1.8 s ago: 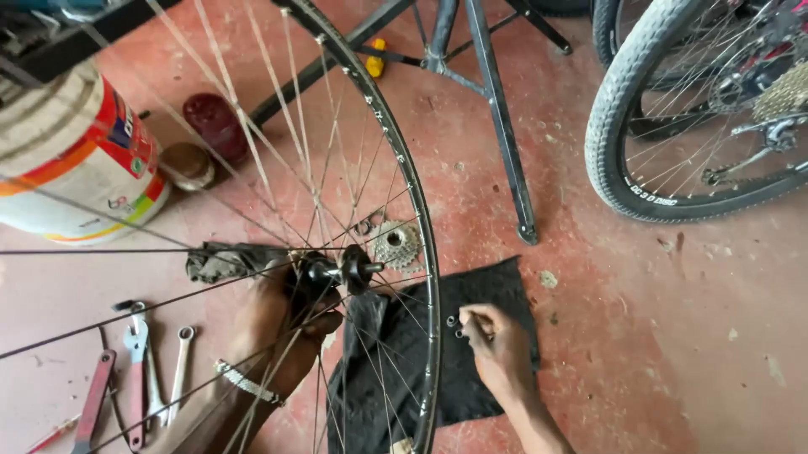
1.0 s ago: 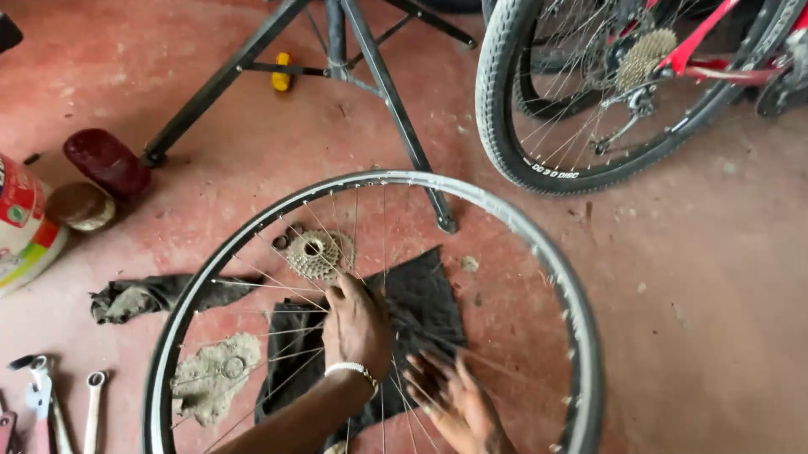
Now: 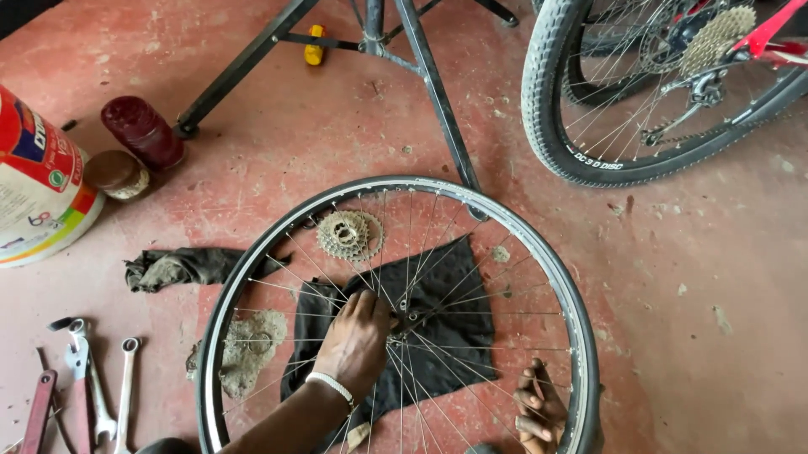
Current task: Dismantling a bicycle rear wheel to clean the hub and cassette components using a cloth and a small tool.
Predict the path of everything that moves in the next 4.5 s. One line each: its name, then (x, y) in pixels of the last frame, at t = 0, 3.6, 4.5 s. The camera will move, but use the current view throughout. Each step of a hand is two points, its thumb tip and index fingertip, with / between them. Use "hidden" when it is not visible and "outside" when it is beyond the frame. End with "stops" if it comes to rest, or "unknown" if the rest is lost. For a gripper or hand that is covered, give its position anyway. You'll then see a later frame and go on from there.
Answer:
bicycle rear wheel: (395, 334) (388, 327) (377, 320)
left hand: (384, 322)/(382, 313) (385, 274)/(387, 271) (393, 348)/(381, 299)
right hand: (595, 386)/(536, 360) (574, 401)/(531, 358) (612, 370)/(551, 359)

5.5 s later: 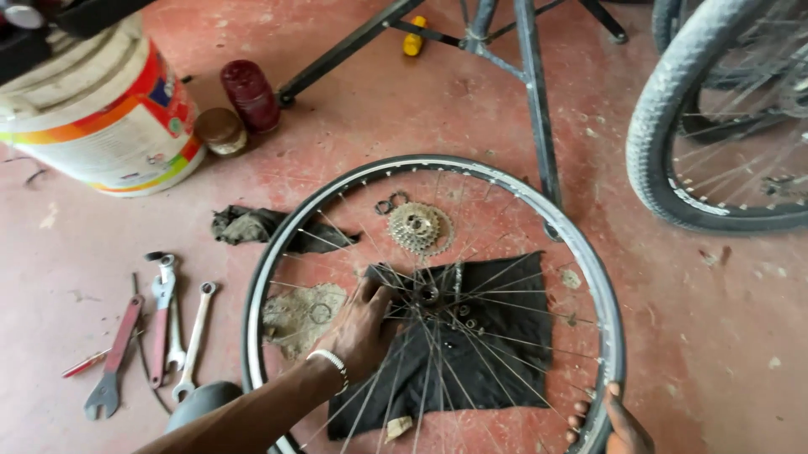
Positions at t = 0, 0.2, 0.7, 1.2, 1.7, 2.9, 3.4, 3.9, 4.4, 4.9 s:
small red-handled screwdriver: (87, 364) (87, 364) (59, 357) (29, 348) (454, 297) (442, 312) (432, 311) (457, 328) (471, 366) (481, 365)
dark hub dust cap ring: hidden hidden hidden hidden hidden hidden hidden (445, 333) (450, 343) (457, 353)
left hand: (388, 325)/(395, 296) (332, 331)/(332, 312) (100, 354)/(93, 351) (80, 352)/(62, 352) (391, 320)/(384, 315) (442, 287)/(421, 303) (435, 288)/(412, 302) (461, 330)/(429, 311) (448, 369)/(442, 362) (384, 326)/(371, 302)
right hand: (615, 390)/(590, 389) (598, 396)/(583, 392) (281, 330)/(284, 322) (166, 348)/(173, 347) (450, 310)/(450, 324) (443, 317)/(437, 328) (434, 318)/(427, 322) (459, 347)/(444, 338) (476, 382)/(474, 365) (478, 380)/(478, 387)

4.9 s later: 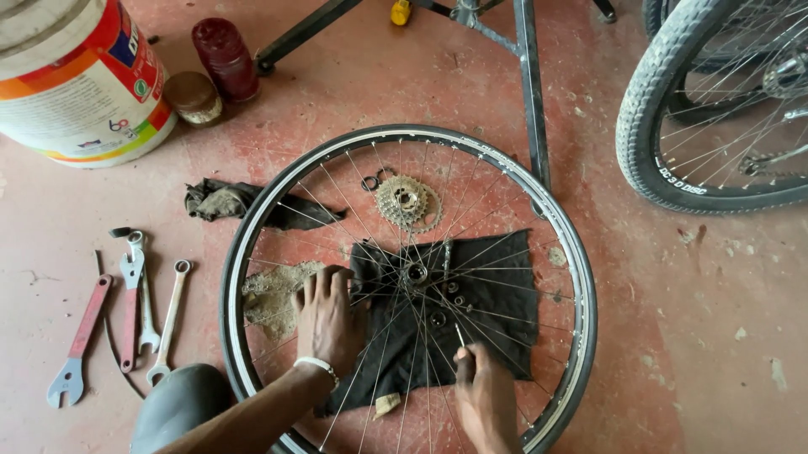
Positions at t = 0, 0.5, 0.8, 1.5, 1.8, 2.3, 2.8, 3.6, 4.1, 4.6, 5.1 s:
bicycle rear wheel: (413, 279) (413, 279) (413, 276) (544, 135) (489, 279) (440, 320) (435, 324) stops
small red-handled screwdriver: (462, 343) (516, 340) (617, 352) (800, 277) (750, 297) (680, 325) (651, 307) (436, 329) (437, 330) (438, 331) (470, 310)
left hand: (365, 304)/(351, 280) (336, 261)/(324, 270) (232, 248)/(220, 263) (102, 57)/(145, 64) (169, 150)/(204, 140) (226, 262)/(235, 242) (248, 260)/(241, 248) (419, 329)/(435, 304) (439, 315)/(432, 308) (437, 309)/(428, 304) (439, 326)/(443, 318)
right hand: (459, 358)/(459, 365) (507, 348)/(519, 355) (611, 342)/(603, 365) outside/(800, 250) (736, 284)/(695, 286) (649, 325)/(634, 306) (631, 325)/(634, 311) (438, 338)/(441, 352) (440, 338)/(440, 357) (437, 342)/(436, 356) (455, 323)/(447, 326)

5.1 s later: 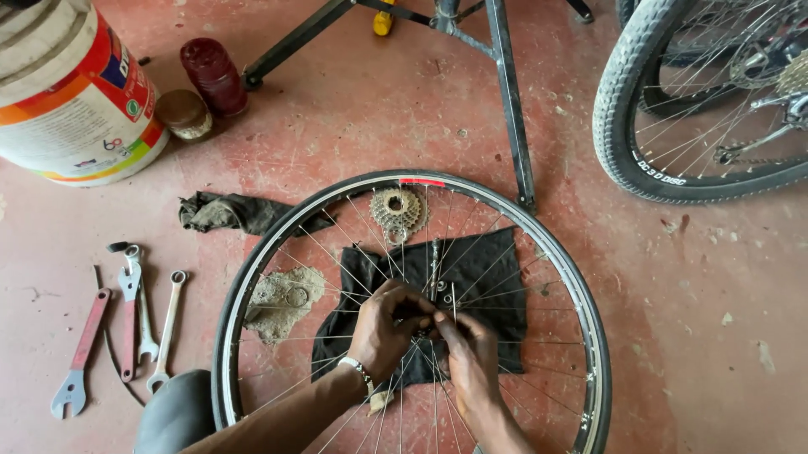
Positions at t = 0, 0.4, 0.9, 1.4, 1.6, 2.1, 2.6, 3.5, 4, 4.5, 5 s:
bicycle rear wheel: (415, 320) (417, 321) (417, 321) (418, 320) (419, 324) (426, 323) (428, 299) (430, 301) (443, 258) (518, 74) (442, 308)
small red-handled screwdriver: (454, 308) (479, 289) (475, 284) (539, 284) (542, 294) (484, 253) stops
left hand: (425, 323)/(427, 315) (395, 327)/(403, 313) (399, 327)/(404, 316) (337, 285)/(341, 277) (285, 283)/(285, 274) (248, 279)/(232, 296) (219, 245)/(220, 299) (238, 253)/(221, 300) (189, 183)/(205, 218) outside (189, 236)/(199, 214)
right hand: (439, 320)/(433, 323) (465, 300)/(471, 295) (464, 297)/(470, 287) (527, 318)/(535, 294) (540, 318)/(543, 300) (556, 286)/(571, 279) (628, 338)/(609, 371) (623, 347)/(614, 361) (704, 304)/(672, 320) outside (654, 332)/(624, 328)

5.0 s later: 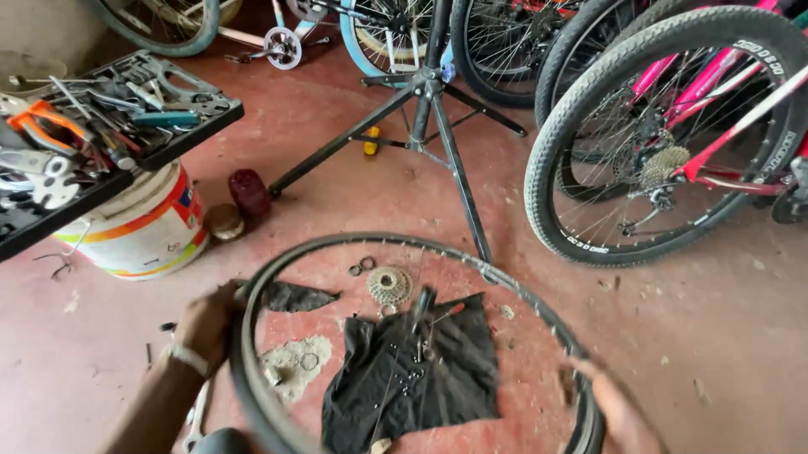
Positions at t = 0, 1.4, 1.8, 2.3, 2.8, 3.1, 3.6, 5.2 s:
bicycle rear wheel: (417, 347) (393, 340) (409, 342) (426, 333) (426, 319) (417, 325) (403, 332) hidden
thin dark cable piece: (145, 391) (145, 391) (145, 391) (145, 391) (145, 391) (145, 391) (145, 391) (144, 365)
left hand: (234, 296)/(240, 281) (224, 331)/(230, 355) (225, 328)/(240, 338) (256, 317)/(269, 323) (260, 320)/(269, 330) (260, 319)/(264, 341) (233, 331)/(240, 347) (178, 366)/(183, 367)
right hand: (584, 361)/(563, 360) (553, 377)/(536, 405) (575, 391)/(554, 418) (588, 386)/(563, 413) (582, 379)/(561, 402) (585, 381)/(560, 409) (574, 381)/(547, 400) unknown

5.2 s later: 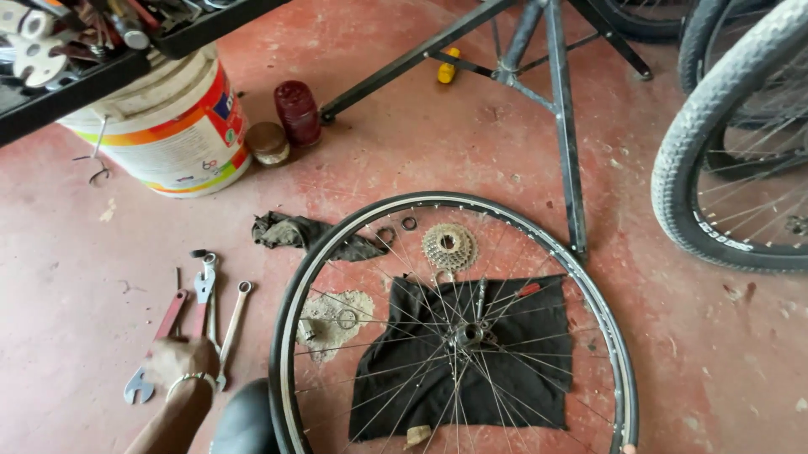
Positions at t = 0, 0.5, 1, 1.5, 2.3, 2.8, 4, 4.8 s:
bicycle rear wheel: hidden hidden (464, 339) (462, 343) (462, 343) (433, 320) (442, 332) (448, 338)
thin dark cable piece: (178, 315) (177, 343) (290, 343) (520, 344) (569, 347) (518, 377) (518, 398) (513, 402)
left hand: (214, 316)/(220, 317) (206, 361)/(204, 386) (229, 300)/(232, 293) (456, 350)/(470, 341) (417, 352)/(432, 333) (394, 342)/(407, 318) (398, 359)/(414, 329) (405, 360)/(417, 337)

